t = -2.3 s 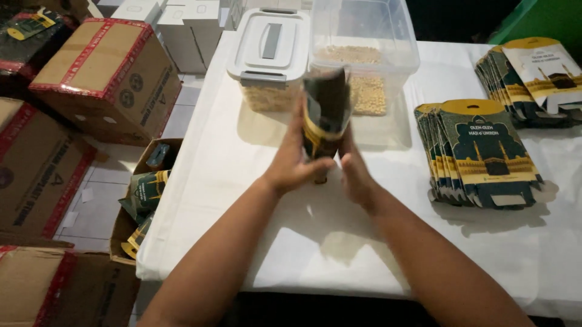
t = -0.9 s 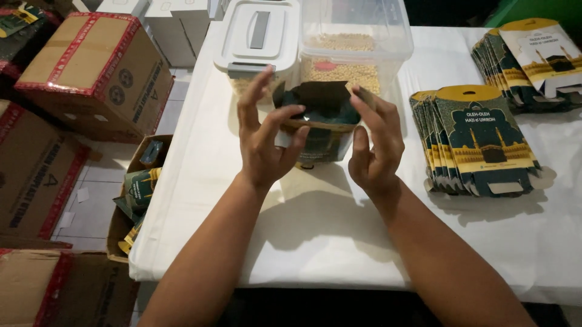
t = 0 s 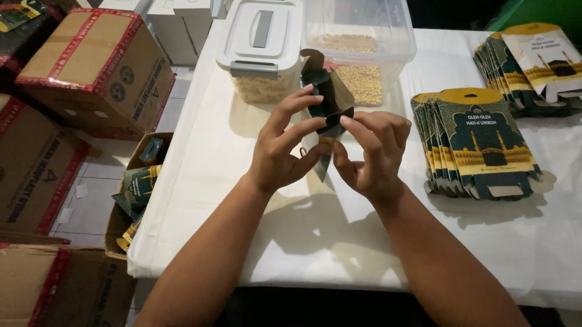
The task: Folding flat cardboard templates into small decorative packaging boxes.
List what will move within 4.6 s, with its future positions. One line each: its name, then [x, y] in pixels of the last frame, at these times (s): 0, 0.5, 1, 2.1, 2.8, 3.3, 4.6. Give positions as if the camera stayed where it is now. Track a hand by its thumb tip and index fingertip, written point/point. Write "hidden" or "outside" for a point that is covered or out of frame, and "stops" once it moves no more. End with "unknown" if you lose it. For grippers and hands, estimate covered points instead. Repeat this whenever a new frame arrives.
green and gold cardboard gift box: [324, 114] [328, 113] [327, 112] [347, 110] [327, 114] [321, 108] [337, 116]
left hand: [333, 139]/[331, 120] [324, 142]/[328, 124] [325, 140]/[326, 133] [338, 147]/[337, 118] [328, 145]/[324, 126] [327, 144]/[332, 135] [323, 132]/[330, 117]
right hand: [332, 144]/[343, 117] [329, 143]/[337, 126] [328, 142]/[335, 127] [346, 134]/[345, 124] [331, 139]/[345, 136] [333, 134]/[334, 129] [325, 130]/[337, 117]

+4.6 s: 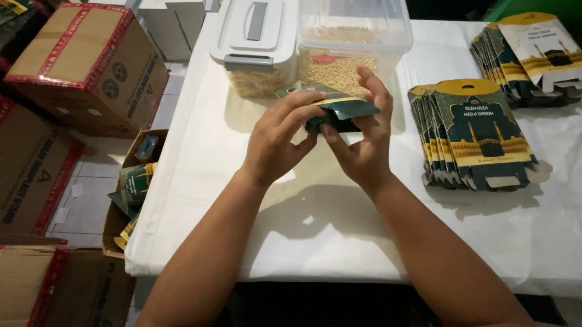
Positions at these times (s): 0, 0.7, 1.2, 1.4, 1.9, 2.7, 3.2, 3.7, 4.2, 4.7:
green and gold cardboard gift box: [335, 109] [339, 109] [334, 110] [324, 108] [317, 111] [307, 99] [319, 91] [309, 102] [327, 126] [329, 121]
left hand: [320, 125]/[327, 110] [329, 130]/[327, 113] [319, 126]/[328, 105] [313, 121]/[323, 102] [319, 128]/[322, 114] [309, 109]/[306, 97] [295, 106]/[292, 87] [309, 131]/[276, 67] [342, 163]/[326, 126] [343, 148]/[322, 123]
right hand: [323, 123]/[334, 110] [331, 115]/[338, 120] [346, 110]/[339, 100] [347, 114]/[332, 94] [329, 119]/[328, 108] [330, 116]/[335, 97] [344, 109]/[355, 87] [306, 160]/[327, 113] [348, 144]/[361, 81] [333, 124]/[352, 83]

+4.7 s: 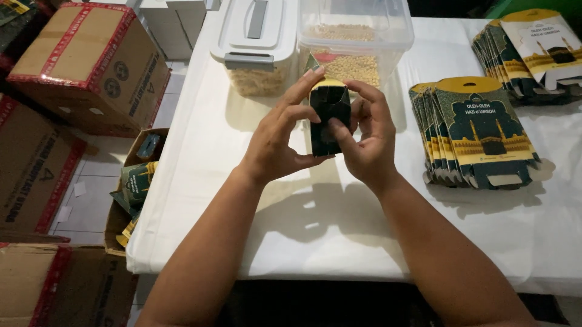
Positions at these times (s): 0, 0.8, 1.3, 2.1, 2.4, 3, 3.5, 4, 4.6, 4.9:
green and gold cardboard gift box: [329, 118] [330, 118] [328, 118] [317, 108] [328, 118] [323, 125] stops
left hand: [344, 146]/[322, 120] [343, 152]/[320, 118] [343, 152]/[320, 115] [306, 123]/[291, 72] [322, 138]/[306, 106] [332, 146]/[312, 102] [330, 145]/[326, 104] [330, 142]/[323, 107] [329, 154]/[309, 111] [331, 156]/[312, 114]
right hand: [333, 121]/[352, 80] [340, 118]/[351, 84] [339, 117]/[347, 82] [326, 128]/[346, 85] [329, 137]/[351, 83] [329, 157]/[340, 105] [325, 123]/[339, 109] [327, 121]/[341, 106] [331, 148]/[342, 112] [332, 148]/[344, 118]

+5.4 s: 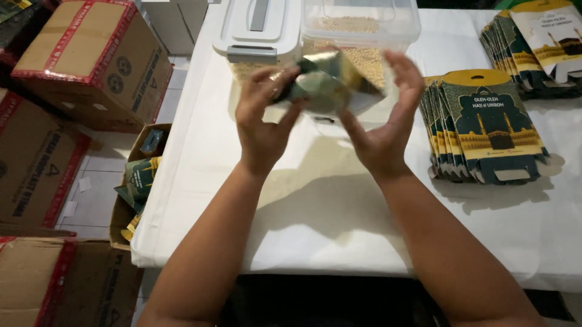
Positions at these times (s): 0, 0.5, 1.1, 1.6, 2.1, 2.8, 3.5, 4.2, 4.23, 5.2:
green and gold cardboard gift box: [326, 84] [331, 71] [320, 98] [315, 96] [329, 106] [314, 109] [311, 110] [309, 114] [309, 114] [313, 123]
left hand: [302, 96]/[289, 68] [298, 97]/[261, 60] [338, 138]/[293, 57] [327, 120]/[292, 59] [336, 132]/[319, 72] [288, 99]/[302, 77] [288, 94]/[299, 77] [309, 105]/[285, 105] [309, 106]/[285, 105] [318, 108]/[304, 106]
right hand: [341, 109]/[397, 59] [369, 87]/[406, 61] [356, 112]/[346, 65] [380, 86]/[375, 81] [370, 117]/[359, 76] [341, 104]/[343, 89] [328, 116]/[343, 93] [334, 109]/[346, 99] [334, 110]/[346, 100] [323, 113]/[328, 91]

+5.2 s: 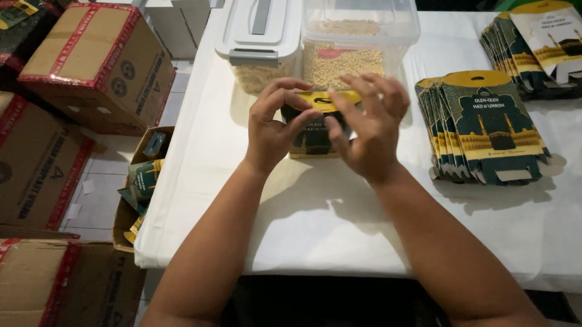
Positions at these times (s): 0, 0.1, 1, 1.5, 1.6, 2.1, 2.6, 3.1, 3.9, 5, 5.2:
green and gold cardboard gift box: [316, 124] [318, 123] [323, 109] [305, 105] [285, 118] [67, 139] hidden hidden hidden hidden hidden
green and gold cardboard gift box: [495, 124] [495, 124] [495, 124] [495, 124] [495, 124] [495, 124] [495, 124] [495, 124] [493, 125] [310, 87] [312, 86]
left hand: [321, 109]/[307, 107] [316, 106]/[308, 99] [307, 116]/[299, 58] [304, 146]/[257, 85] [285, 160]/[236, 97] [77, 153]/[59, 154] [118, 114]/[127, 111] [301, 101]/[295, 88] [310, 127]/[306, 112] [284, 94]/[287, 81] [295, 97]/[292, 89]
right hand: [326, 114]/[331, 92] [346, 105]/[347, 90] [342, 103]/[356, 60] [310, 142]/[321, 104] [308, 153]/[306, 133] [307, 161]/[303, 141] [308, 160]/[304, 141] [308, 149]/[311, 139] [458, 142]/[489, 135] [374, 99]/[387, 61] [344, 114]/[340, 79]

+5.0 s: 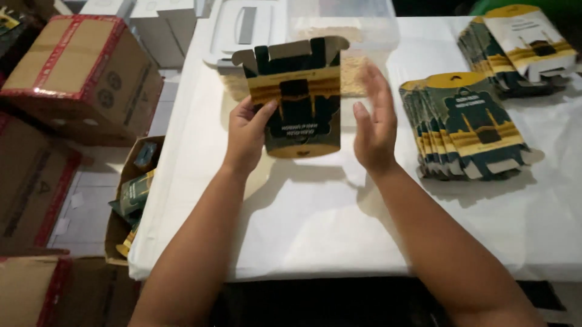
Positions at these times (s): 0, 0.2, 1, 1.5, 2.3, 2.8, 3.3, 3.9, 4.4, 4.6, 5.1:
green and gold cardboard gift box: [298, 95] [301, 95] [321, 109] [319, 119] [312, 110] [315, 112] [318, 111] [308, 110] [323, 116] [324, 118] [323, 122]
left hand: [274, 103]/[276, 90] [284, 105]/[281, 97] [325, 149]/[287, 86] [302, 136]/[309, 119] [298, 117]/[307, 93] [320, 144]/[322, 125] [317, 146]/[315, 130] [295, 121]/[261, 69] [325, 147]/[323, 122] [324, 152]/[322, 125] [331, 157]/[329, 126]
right hand: [360, 105]/[370, 69] [332, 120]/[327, 87] [338, 128]/[362, 94] [336, 130]/[328, 111] [335, 140]/[349, 109] [320, 147]/[330, 123] [319, 138]/[328, 131] [312, 146]/[328, 122] [340, 115]/[336, 91] [341, 120]/[336, 100] [337, 142]/[341, 129]

